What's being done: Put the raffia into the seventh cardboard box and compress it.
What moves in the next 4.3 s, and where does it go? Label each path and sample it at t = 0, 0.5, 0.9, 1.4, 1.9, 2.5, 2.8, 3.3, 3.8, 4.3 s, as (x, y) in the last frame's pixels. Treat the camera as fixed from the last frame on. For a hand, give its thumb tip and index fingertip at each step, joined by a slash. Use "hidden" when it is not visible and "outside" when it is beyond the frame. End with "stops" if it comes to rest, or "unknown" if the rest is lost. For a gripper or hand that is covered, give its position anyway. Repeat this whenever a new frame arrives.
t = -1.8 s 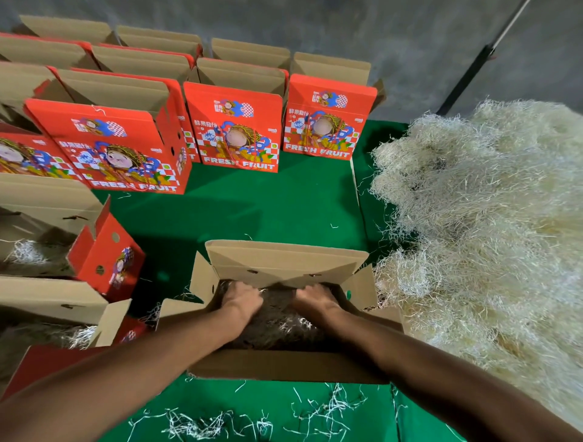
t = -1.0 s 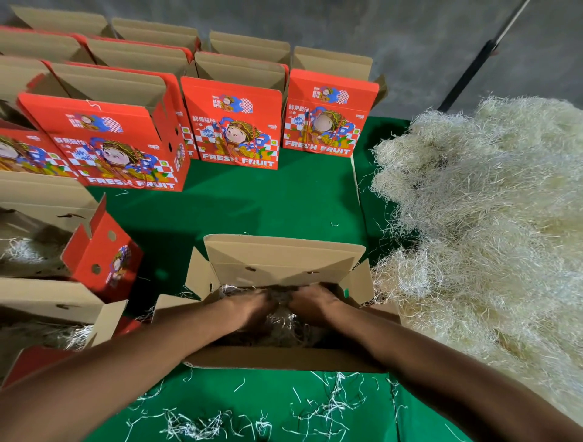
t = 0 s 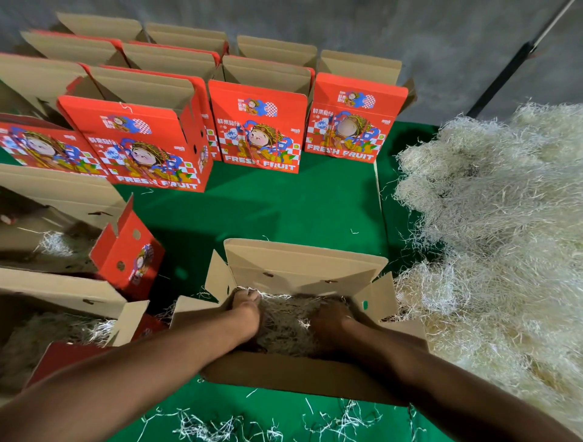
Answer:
red cardboard fruit box: (301, 319) (301, 319) (301, 319) (301, 319) (301, 319) (301, 319) (301, 319) (307, 328) (307, 329) (301, 331)
bunch of pale raffia: (288, 324) (290, 325) (296, 326) (289, 327) (292, 329) (289, 334) (294, 328) (331, 382) stops
left hand: (247, 325)/(263, 299) (248, 315)/(252, 304) (254, 308)/(255, 309) (245, 328)/(246, 317) (255, 319)/(259, 317) (266, 317)/(272, 313) (245, 322)/(244, 323) (305, 282)/(304, 280) (322, 270)/(330, 235) (345, 277)/(345, 240)
right hand: (313, 345)/(320, 322) (319, 316)/(322, 316) (325, 328)/(328, 323) (333, 318)/(329, 318) (327, 312)/(330, 321) (313, 334)/(311, 318) (330, 325)/(327, 319) (334, 281)/(338, 280) (377, 288)/(399, 255) (384, 298)/(384, 314)

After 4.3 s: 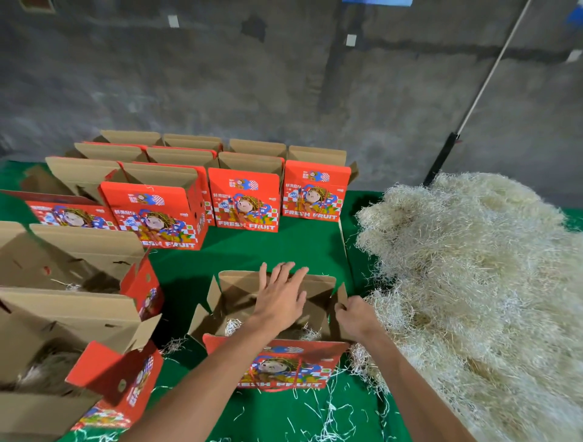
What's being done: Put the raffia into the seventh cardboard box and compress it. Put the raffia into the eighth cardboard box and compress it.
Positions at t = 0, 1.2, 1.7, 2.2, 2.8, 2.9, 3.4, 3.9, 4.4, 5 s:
red cardboard fruit box: (276, 333) (214, 297) (211, 293) (201, 285) (177, 282) (168, 281) (99, 264) (87, 261) (91, 260) (92, 260)
left hand: (305, 287)/(303, 262) (227, 270)/(216, 237) (204, 266)/(189, 239) (187, 261)/(168, 247) (146, 261)/(114, 249) (137, 262)/(105, 248) (110, 253)/(92, 250) (91, 248)/(83, 247) (90, 254)/(89, 263) (91, 256)/(90, 268)
right hand: (338, 306)/(339, 318) (270, 273)/(270, 284) (272, 270)/(273, 277) (261, 266)/(264, 271) (227, 260)/(230, 269) (218, 260)/(221, 269) (162, 261)/(165, 270) (160, 259)/(159, 263) (159, 255)/(159, 261) (163, 260)/(167, 267)

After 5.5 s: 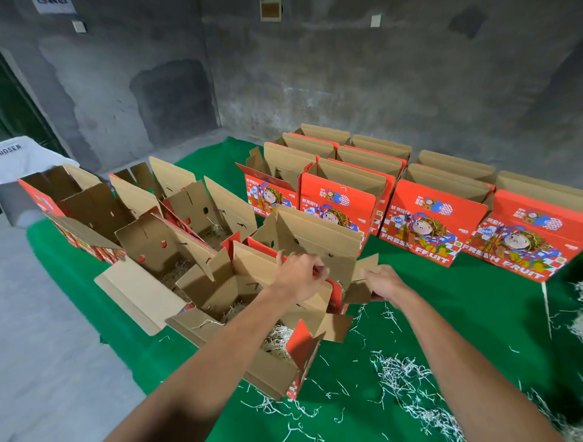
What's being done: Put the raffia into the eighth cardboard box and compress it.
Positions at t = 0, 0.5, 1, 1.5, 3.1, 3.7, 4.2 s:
red cardboard fruit box: (305, 260) (307, 259) (307, 254) (297, 254) (281, 256) (281, 256) (289, 246)
red cardboard fruit box: (208, 217) (208, 217) (208, 217) (208, 217) (227, 215) (226, 214) (168, 188)
left hand: (326, 265)/(323, 271) (293, 247)/(281, 233) (267, 227)/(254, 225) (267, 223)/(257, 226) (148, 216)/(151, 216) (154, 211)/(152, 209) (248, 217)/(239, 216)
right hand: (363, 271)/(363, 280) (359, 275)/(357, 283) (360, 268)/(358, 278) (350, 268)/(350, 280) (186, 218)/(183, 216) (176, 209)/(177, 211) (266, 210)/(263, 210)

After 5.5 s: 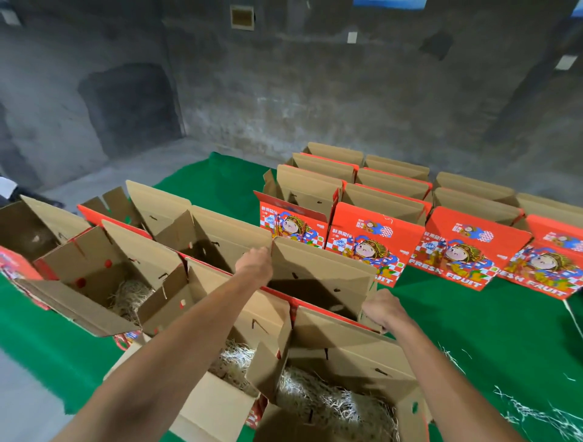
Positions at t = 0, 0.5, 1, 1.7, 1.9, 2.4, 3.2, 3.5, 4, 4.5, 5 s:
red cardboard fruit box: (321, 287) (277, 268) (253, 263) (266, 269) stops
red cardboard fruit box: (375, 237) (375, 237) (375, 237) (375, 237) (375, 237) (381, 232) (554, 344) outside outside outside outside
left hand: (263, 265)/(265, 259) (225, 250)/(225, 244) (234, 238)/(223, 230) (378, 257)/(371, 262) (409, 262)/(405, 269) (419, 237)/(428, 218) outside outside outside outside outside
right hand: (372, 310)/(368, 308) (321, 292)/(316, 289) (291, 284)/(296, 284) (403, 283)/(405, 282) (432, 281)/(433, 270) (453, 267)/(454, 260) outside outside outside outside outside

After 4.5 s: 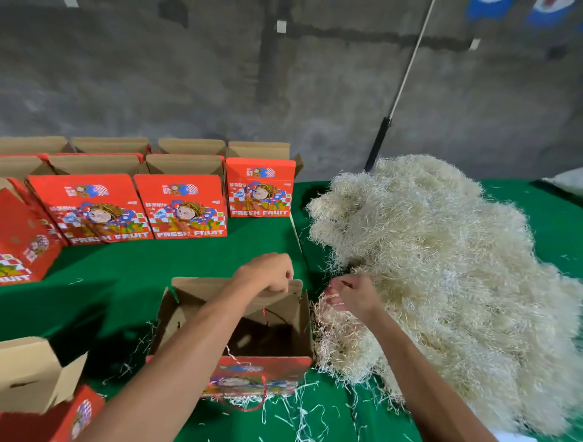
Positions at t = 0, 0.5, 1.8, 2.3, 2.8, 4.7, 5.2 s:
red cardboard fruit box: (237, 337) (264, 297) (264, 297) (244, 358) (222, 357) (165, 395) (165, 395)
bunch of pale raffia: hidden hidden (261, 180) (246, 281) (267, 349) (241, 337) (215, 320)
left hand: (281, 285)/(284, 289) (355, 234)/(355, 223) (247, 197)/(255, 193) (217, 289)/(226, 283) (238, 370)/(243, 358) (211, 355)/(207, 329) (211, 334)/(204, 317)
right hand: (335, 288)/(329, 284) (374, 216)/(392, 195) (306, 209)/(314, 209) (285, 291)/(288, 288) (275, 287)/(279, 283) (261, 332)/(257, 318) (235, 309)/(242, 311)

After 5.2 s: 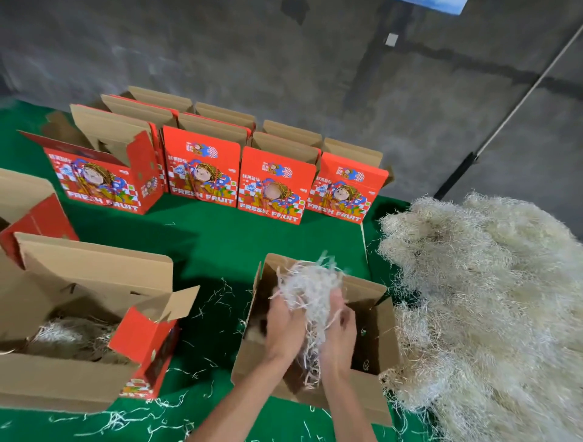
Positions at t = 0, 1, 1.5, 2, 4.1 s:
bunch of pale raffia: (310, 296) (327, 318) (337, 315) (316, 292) (312, 291)
left hand: (303, 308)/(297, 290) (279, 281)/(274, 293) (288, 291)/(292, 282) (300, 275)/(297, 269) (300, 257)/(269, 269)

